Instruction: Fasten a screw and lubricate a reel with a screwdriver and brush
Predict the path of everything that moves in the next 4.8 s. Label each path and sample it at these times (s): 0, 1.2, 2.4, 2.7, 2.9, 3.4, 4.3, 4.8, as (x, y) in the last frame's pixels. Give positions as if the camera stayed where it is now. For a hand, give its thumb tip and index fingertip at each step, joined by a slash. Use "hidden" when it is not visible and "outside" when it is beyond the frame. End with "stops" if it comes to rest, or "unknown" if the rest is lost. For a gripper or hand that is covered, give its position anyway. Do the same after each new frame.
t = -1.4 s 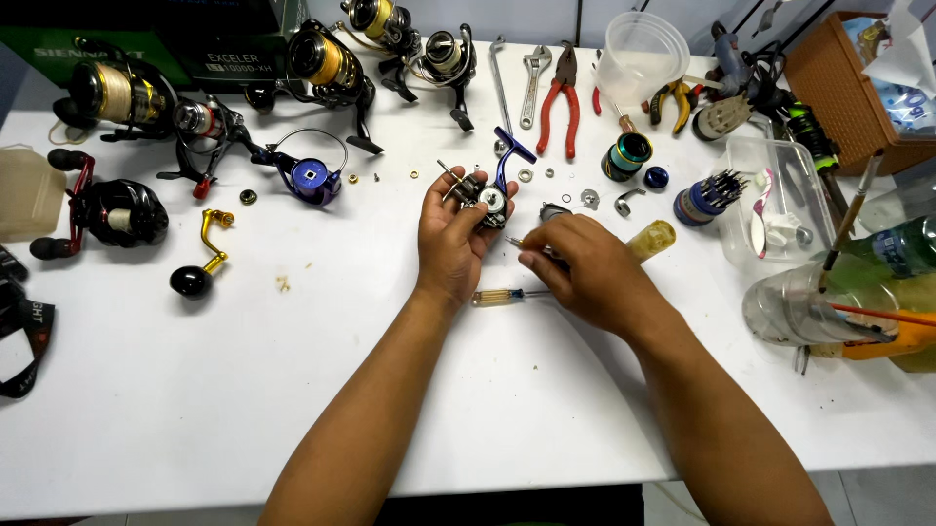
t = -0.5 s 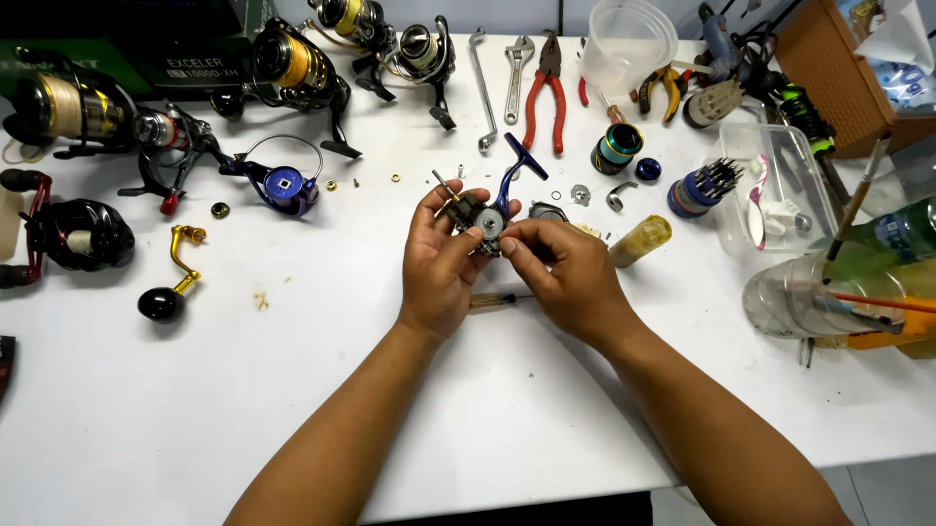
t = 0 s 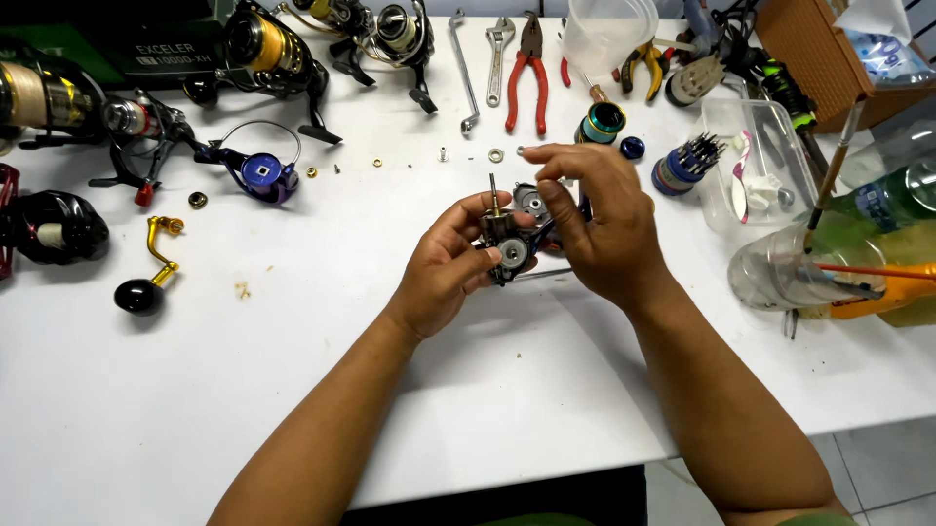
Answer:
open fishing reel body with blue stem: (510, 245) (468, 188) (474, 190) (475, 189) (475, 189) (470, 187) stops
left hand: (500, 255)/(510, 193) (463, 203)/(430, 173) (473, 208)/(442, 179) (474, 208)/(445, 182) (475, 207)/(446, 182) (469, 206)/(439, 179) (462, 201)/(428, 180) (467, 203)/(435, 183)
right hand: (541, 179)/(538, 180) (492, 205)/(487, 204) (489, 206)/(488, 203) (493, 206)/(494, 207) (491, 203)/(494, 205) (486, 201)/(486, 201) stops

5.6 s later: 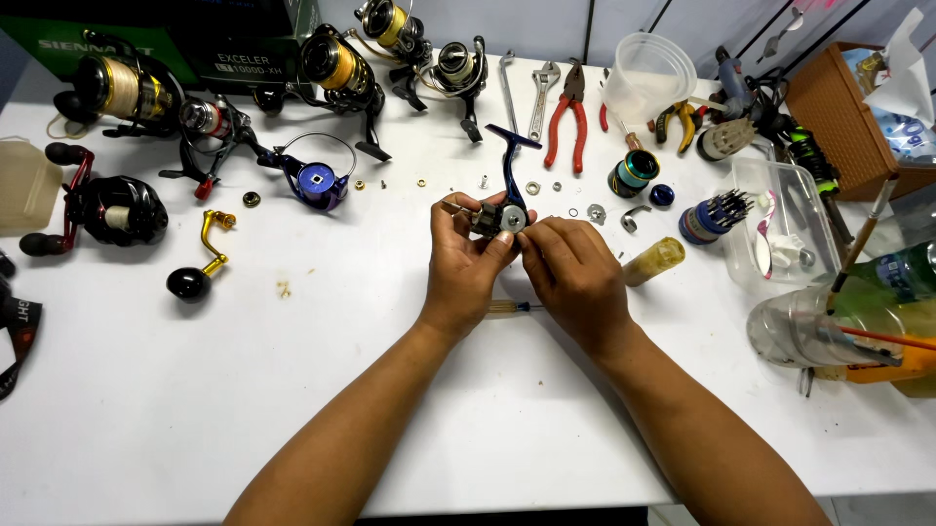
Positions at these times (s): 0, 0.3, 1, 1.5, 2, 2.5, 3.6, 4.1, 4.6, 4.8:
left hand: (511, 232)/(480, 208) (512, 231)/(481, 208) (506, 229)/(475, 207) (509, 232)/(477, 208) (515, 238)/(487, 213) (514, 244)/(491, 219) (512, 245)/(488, 229) (513, 242)/(485, 224) stops

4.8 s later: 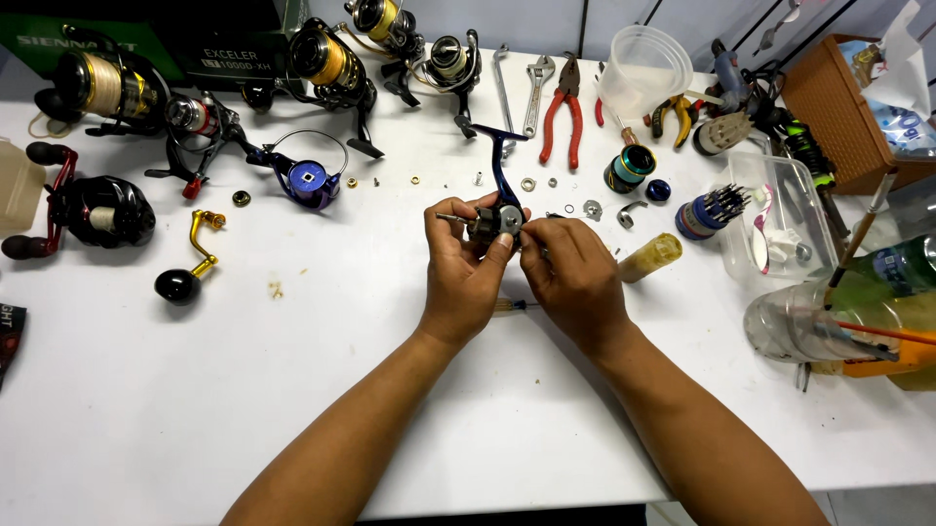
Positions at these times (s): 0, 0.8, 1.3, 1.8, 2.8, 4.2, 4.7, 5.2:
open fishing reel body with blue stem: (507, 216) (504, 216) (495, 214) (513, 231) stops
screwdriver with clear yellowish handle: (519, 305) (519, 305) (507, 309) (621, 198) (571, 234) (553, 255) stops
left hand: (509, 234)/(476, 217) (502, 234)/(470, 212) (494, 229)/(464, 200) (505, 243)/(498, 202) (505, 247)/(503, 189) (504, 247)/(507, 191) (501, 248)/(509, 192) (496, 251)/(511, 191)
right hand: (525, 230)/(525, 227) (519, 230)/(525, 229) (511, 317)/(513, 299) (590, 212)/(616, 167) (550, 244)/(593, 205) (561, 262)/(554, 235) (552, 284)/(555, 253) (550, 278)/(561, 255)

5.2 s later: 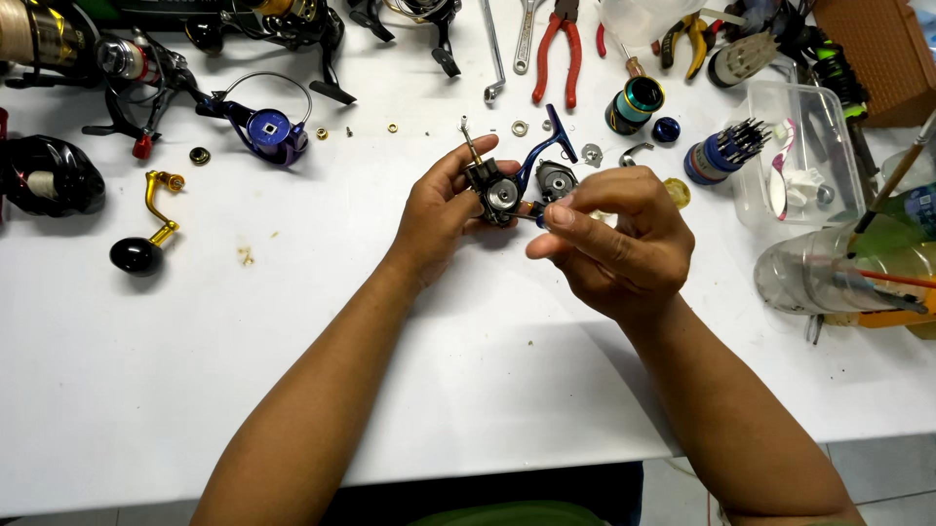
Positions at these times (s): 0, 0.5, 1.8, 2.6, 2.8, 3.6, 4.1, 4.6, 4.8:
right hand: (535, 237)/(547, 210) (533, 243)/(538, 217) (542, 226)/(532, 197) (546, 237)/(533, 194) (535, 240)/(536, 213) (538, 240)/(538, 213) (533, 240)/(535, 215) (537, 230)/(531, 206) (539, 238)/(534, 207)

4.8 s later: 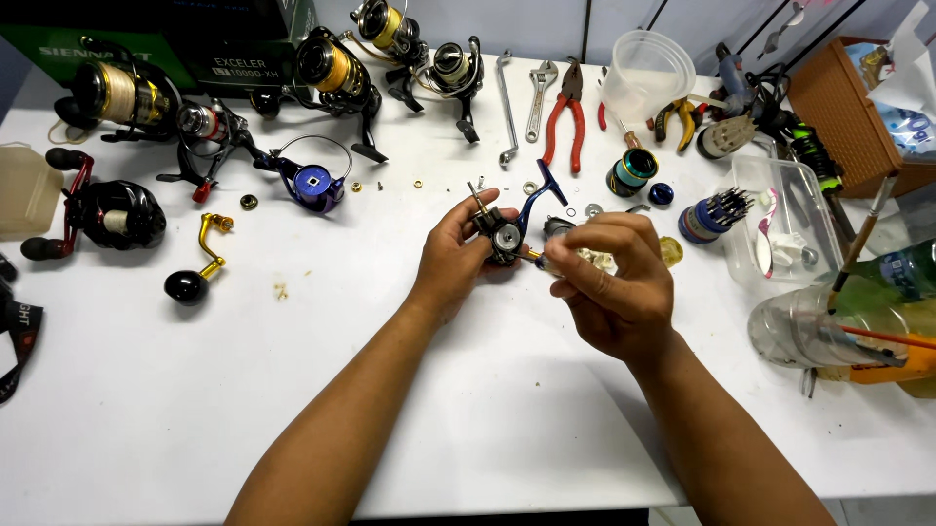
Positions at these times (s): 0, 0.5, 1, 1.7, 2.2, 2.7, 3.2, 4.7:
screwdriver with clear yellowish handle: (543, 262) (540, 261) (541, 260) (542, 262) (548, 261) (619, 294) hidden hidden
left hand: (492, 247)/(499, 192) (491, 249)/(498, 191) (488, 248)/(496, 191) (488, 247)/(494, 190) (487, 247)/(494, 193) (480, 242)/(506, 204) (484, 240)/(513, 210) (523, 249)/(520, 193)
right hand: (548, 281)/(544, 254) (548, 276)/(533, 255) (548, 278)/(534, 262) (540, 280)/(535, 270) (549, 271)/(548, 261) (636, 215)/(622, 194) (547, 238)/(531, 219) (541, 239)/(537, 231)

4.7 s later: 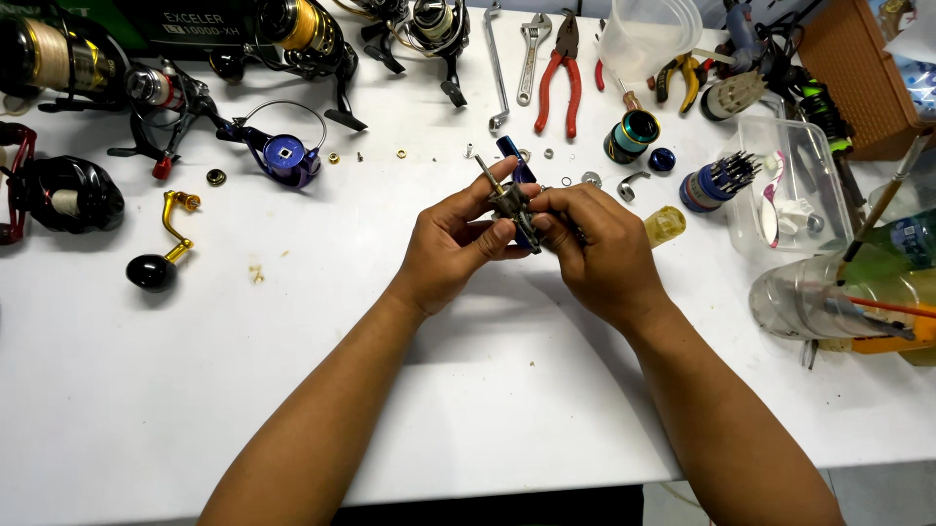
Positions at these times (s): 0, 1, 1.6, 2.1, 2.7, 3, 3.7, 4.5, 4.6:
open fishing reel body with blue stem: (512, 202) (463, 166) (487, 184) (546, 207) (629, 168) (629, 171) (639, 187) (632, 178) (631, 181)
thin red-handled paintbrush: (892, 308) (892, 308) outside (914, 302) (861, 229) (787, 235) (789, 230) (824, 240) (819, 253)
left hand: (516, 224)/(512, 162) (449, 175)/(438, 141) (472, 197)/(462, 162) (524, 224)/(519, 184) (614, 177)/(607, 143) (608, 178)/(601, 150) (622, 187)/(615, 160) (619, 183)/(608, 156) (619, 186)/(609, 155)
right hand: (535, 212)/(531, 204) (487, 272)/(478, 251) outside outside (862, 231)/(921, 221) (780, 229)/(833, 229) (805, 222)/(839, 229) (869, 243)/(908, 250) (856, 264)/(911, 270)

